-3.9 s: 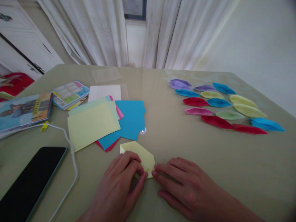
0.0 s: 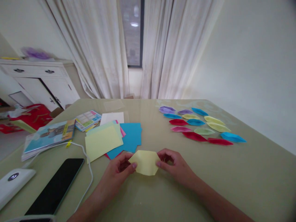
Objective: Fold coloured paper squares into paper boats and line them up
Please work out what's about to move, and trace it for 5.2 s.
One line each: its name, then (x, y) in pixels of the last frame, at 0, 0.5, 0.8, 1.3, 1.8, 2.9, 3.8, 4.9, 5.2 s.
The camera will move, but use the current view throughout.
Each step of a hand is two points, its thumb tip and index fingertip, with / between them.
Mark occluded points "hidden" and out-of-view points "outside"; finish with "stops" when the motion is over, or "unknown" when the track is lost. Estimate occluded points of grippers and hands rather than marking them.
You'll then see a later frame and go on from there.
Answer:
folded pale yellow paper: (145, 162) (147, 160) (148, 161) (150, 167) (151, 164) (149, 173) (150, 175) (150, 162) (149, 165)
left hand: (138, 162)/(137, 162) (137, 161)/(137, 162) (139, 163)/(140, 162) (140, 171)/(145, 166) (140, 168)/(142, 160) (142, 168)/(144, 166) (142, 174)/(144, 176) (144, 178)/(147, 164) (146, 176)/(145, 168)
right hand: (155, 162)/(156, 159) (158, 157)/(160, 163) (158, 156)/(161, 162) (158, 161)/(159, 165) (161, 154)/(161, 157) (158, 165)/(150, 155) (154, 170)/(150, 163) (160, 168)/(160, 170) (160, 174)/(157, 171)

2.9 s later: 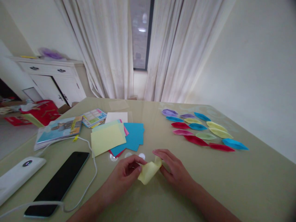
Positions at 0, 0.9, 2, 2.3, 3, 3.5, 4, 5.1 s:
folded pale yellow paper: (150, 171) (150, 173) (152, 161) (150, 163) (150, 162) (154, 167) (154, 167) (154, 163)
left hand: (144, 166)/(145, 164) (143, 172)/(145, 174) (144, 175)/(148, 162) (147, 173)/(146, 165) (144, 171)/(145, 165) (148, 172)/(149, 171) (151, 179)/(150, 165) (149, 170)/(147, 168)
right hand: (159, 164)/(152, 154) (155, 168)/(151, 162) (161, 167)/(161, 168) (160, 172)/(158, 168) (157, 175)/(154, 176) (155, 177)/(153, 177) (157, 167)/(157, 171) (157, 167)/(156, 171)

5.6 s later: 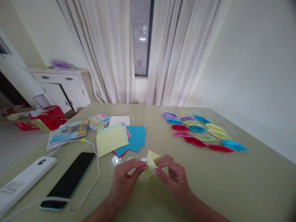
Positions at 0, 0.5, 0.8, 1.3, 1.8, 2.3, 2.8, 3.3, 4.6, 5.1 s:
folded pale yellow paper: (152, 163) (152, 165) (153, 166) (153, 170) (154, 171) (153, 189) (148, 190) (147, 171) (151, 167) (149, 166)
left hand: (145, 165)/(147, 165) (143, 168)/(148, 168) (150, 171)/(151, 170) (148, 173)/(151, 174) (149, 172)/(153, 168) (150, 169)/(151, 171) (147, 163)/(148, 166) (139, 154)/(140, 154) (146, 167)/(151, 159) (147, 170)/(148, 169)
right hand: (156, 169)/(157, 169) (157, 172)/(155, 172) (156, 174)/(155, 174) (155, 177)/(160, 183) (157, 169)/(158, 168) (157, 168)/(157, 169) (152, 170)/(155, 177) (150, 167)/(155, 175) (154, 166)/(153, 162) (156, 167)/(151, 168)

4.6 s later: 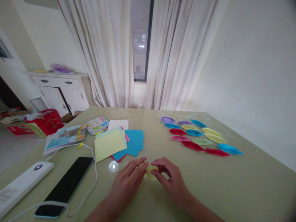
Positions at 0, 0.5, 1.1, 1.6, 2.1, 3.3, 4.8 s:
folded pale yellow paper: (150, 171) (147, 170) (146, 159) (148, 159) (148, 165) (146, 175) (150, 166)
left hand: (144, 171)/(149, 163) (146, 174)/(147, 173) (138, 168)/(140, 170) (145, 173)/(148, 171) (146, 178)/(150, 183) (151, 188)/(158, 181) (147, 187)/(144, 174)
right hand: (153, 170)/(152, 166) (155, 171)/(150, 171) (154, 179)/(152, 172) (154, 172)/(152, 174) (154, 173)/(153, 174) (150, 187)/(153, 171) (158, 174)/(155, 175)

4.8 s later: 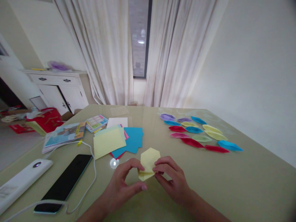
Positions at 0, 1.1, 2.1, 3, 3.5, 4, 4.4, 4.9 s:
folded pale yellow paper: (149, 163) (147, 166) (148, 164) (149, 168) (150, 170) (148, 177) (146, 195) (146, 194)
left hand: (145, 185)/(142, 172) (146, 179)/(147, 178) (146, 182)/(153, 180) (143, 176)/(148, 181) (141, 172)/(144, 170) (143, 173)/(142, 169) (142, 174)/(142, 173) (144, 172)/(143, 172)
right hand: (156, 172)/(154, 172) (152, 175)/(152, 176) (153, 174)/(152, 176) (154, 174)/(151, 167) (158, 174)/(156, 168) (158, 175)/(156, 168) (160, 179)/(159, 173) (158, 175)/(155, 172)

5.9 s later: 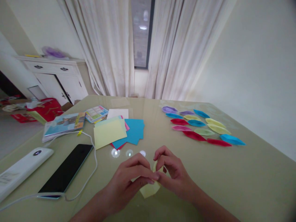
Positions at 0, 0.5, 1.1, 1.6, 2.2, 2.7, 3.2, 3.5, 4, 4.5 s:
folded pale yellow paper: (151, 184) (152, 166) (149, 166) (141, 172) (144, 170) (154, 154) (150, 148) (149, 146) stops
left hand: (152, 179)/(159, 179) (146, 180)/(154, 182) (149, 173)/(153, 172) (149, 168)/(149, 166) (150, 170)/(153, 169) (150, 167)/(151, 157) (139, 148)/(140, 148) (142, 150)/(140, 150) (138, 146)/(137, 151) (136, 144)/(137, 144)
right hand: (154, 174)/(157, 175) (158, 170)/(158, 167) (158, 172)/(156, 174) (155, 177)/(153, 172) (158, 171)/(154, 171) (170, 152)/(168, 155) (160, 148)/(162, 158) (159, 148)/(158, 158) (160, 148)/(156, 160) (164, 146)/(158, 159)

